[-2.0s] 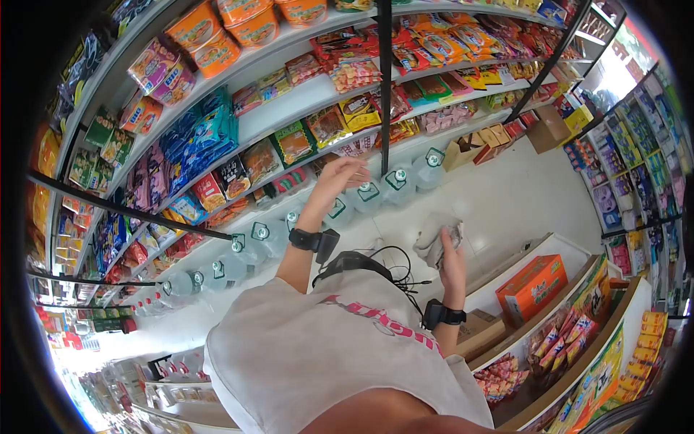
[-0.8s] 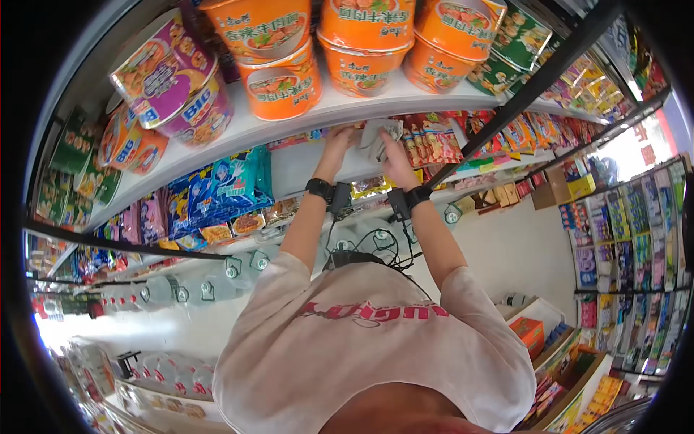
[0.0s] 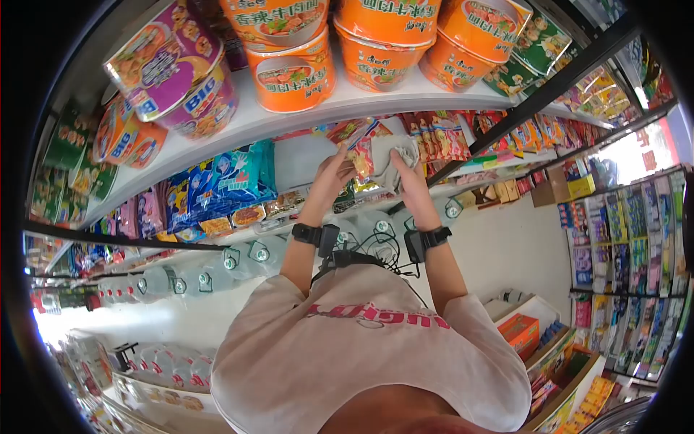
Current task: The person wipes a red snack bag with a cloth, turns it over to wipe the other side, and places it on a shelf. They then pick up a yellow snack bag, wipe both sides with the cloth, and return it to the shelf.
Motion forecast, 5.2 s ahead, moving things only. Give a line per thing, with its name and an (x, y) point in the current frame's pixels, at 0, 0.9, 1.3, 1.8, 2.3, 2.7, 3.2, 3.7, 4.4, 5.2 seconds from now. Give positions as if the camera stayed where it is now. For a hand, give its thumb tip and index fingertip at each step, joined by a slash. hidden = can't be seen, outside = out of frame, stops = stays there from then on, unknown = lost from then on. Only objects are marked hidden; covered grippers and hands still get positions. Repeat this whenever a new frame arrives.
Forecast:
grey-white cloth: (391, 158) (461, 301) (470, 371) (487, 373) (484, 382) (484, 381) (484, 361) (493, 358) (457, 385) (470, 374)
red snack bag: (357, 146) (461, 309) (487, 398) (479, 412) (462, 410) (468, 410) (460, 418) (459, 413) (462, 422) (457, 406)
left hand: (344, 151)/(354, 151) (443, 269)/(445, 249) (464, 351)/(468, 333) (468, 374)/(475, 357) (450, 375)/(461, 357) (458, 363)/(469, 339) (461, 371)/(472, 354) (460, 368)/(463, 363) (463, 358)/(469, 353) (458, 352)/(472, 347)
right hand: (395, 153)/(396, 144) (451, 304)/(446, 295) (463, 372)/(462, 363) (487, 370)/(485, 358) (489, 373)/(488, 359) (480, 377)/(483, 361) (467, 366)/(495, 348) (477, 370)/(487, 348) (456, 382)/(471, 364) (455, 376)/(489, 371)

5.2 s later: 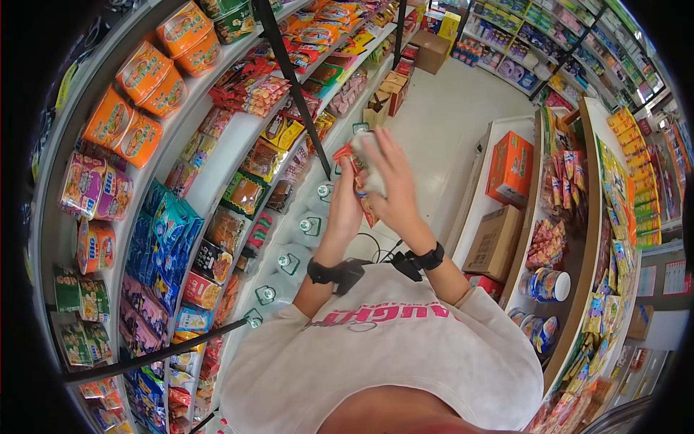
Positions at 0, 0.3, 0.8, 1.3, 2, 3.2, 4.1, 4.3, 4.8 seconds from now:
grey-white cloth: (369, 161) (359, 187) (385, 170) (349, 192) (359, 185) (497, 207) (517, 191) (492, 174) (463, 169)
red snack bag: (354, 179) (333, 157) (358, 189) (313, 190) (311, 199) (479, 211) (491, 166) (463, 156) (442, 150)
left hand: (338, 159)/(362, 150) (297, 146)/(324, 135) (340, 163)/(361, 170) (267, 170)/(294, 166) (297, 195)/(296, 179) (482, 211)/(480, 179) (482, 167)/(479, 144) (471, 155)/(469, 149) (429, 141)/(427, 132)
right hand: (370, 180)/(369, 138) (361, 214)/(346, 175) (371, 169)/(365, 166) (329, 196)/(330, 194) (365, 167)/(359, 179) (493, 216)/(500, 194) (509, 175)/(501, 172) (477, 165)/(469, 164) (443, 160)/(438, 161)

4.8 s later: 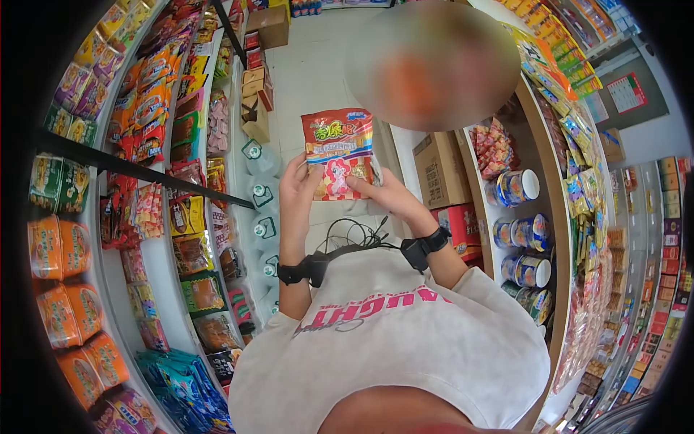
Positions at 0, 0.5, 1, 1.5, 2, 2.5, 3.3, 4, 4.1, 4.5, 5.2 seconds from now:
grey-white cloth: (375, 171) (403, 177) (470, 154) (515, 166) (522, 168) (523, 168) (478, 148) (344, 176) (326, 184) (308, 211) (259, 309)
red snack bag: (339, 154) (363, 145) (438, 115) (484, 115) (491, 119) (487, 127) (487, 127) hidden hidden hidden hidden
left hand: (321, 170)/(312, 154) (351, 155)/(343, 144) (439, 126)/(427, 117) (491, 116)/(486, 107) (497, 113)/(495, 107) (493, 125)/(493, 120) (440, 104)/(433, 103) (332, 184)/(324, 186) (316, 194)/(307, 191) (303, 231)/(285, 209) (277, 327)/(259, 315)
right hand: (348, 181)/(344, 178) (392, 167)/(386, 171) (469, 144)/(459, 148) (518, 161)/(508, 164) (525, 163)/(516, 165) (526, 164)/(517, 165) (479, 147)/(473, 146) (355, 175)/(345, 167) (345, 186)/(333, 176) (334, 189)/(325, 185) (251, 289)/(243, 286)

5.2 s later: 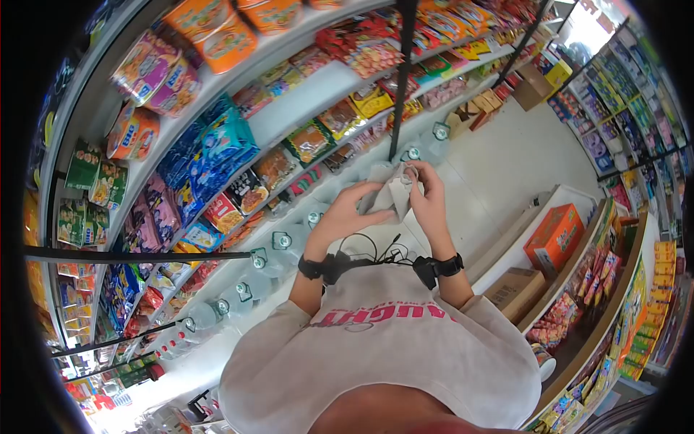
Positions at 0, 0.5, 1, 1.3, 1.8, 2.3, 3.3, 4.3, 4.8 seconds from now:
grey-white cloth: (393, 189) (312, 147) (294, 91) (289, 78) (306, 79) (323, 96) (337, 153) (405, 184) (402, 194)
yellow snack bag: (280, 80) (280, 80) (280, 80) (278, 89) (288, 92) (292, 113) (312, 196) (384, 201) (362, 166)
left hand: (388, 211)/(387, 190) (299, 149)/(293, 127) (292, 105)/(288, 103) (286, 88)/(276, 81) (289, 96)/(281, 100) (285, 93)/(294, 93) (284, 171)/(298, 176) (371, 163)/(398, 163) (324, 141)/(356, 136)
right hand: (406, 174)/(405, 167) (313, 149)/(316, 148) (298, 96)/(302, 92) (295, 83)/(296, 74) (306, 86)/(309, 87) (326, 87)/(325, 86) (316, 155)/(325, 146) (392, 178)/(409, 150) (390, 200)/(398, 166)

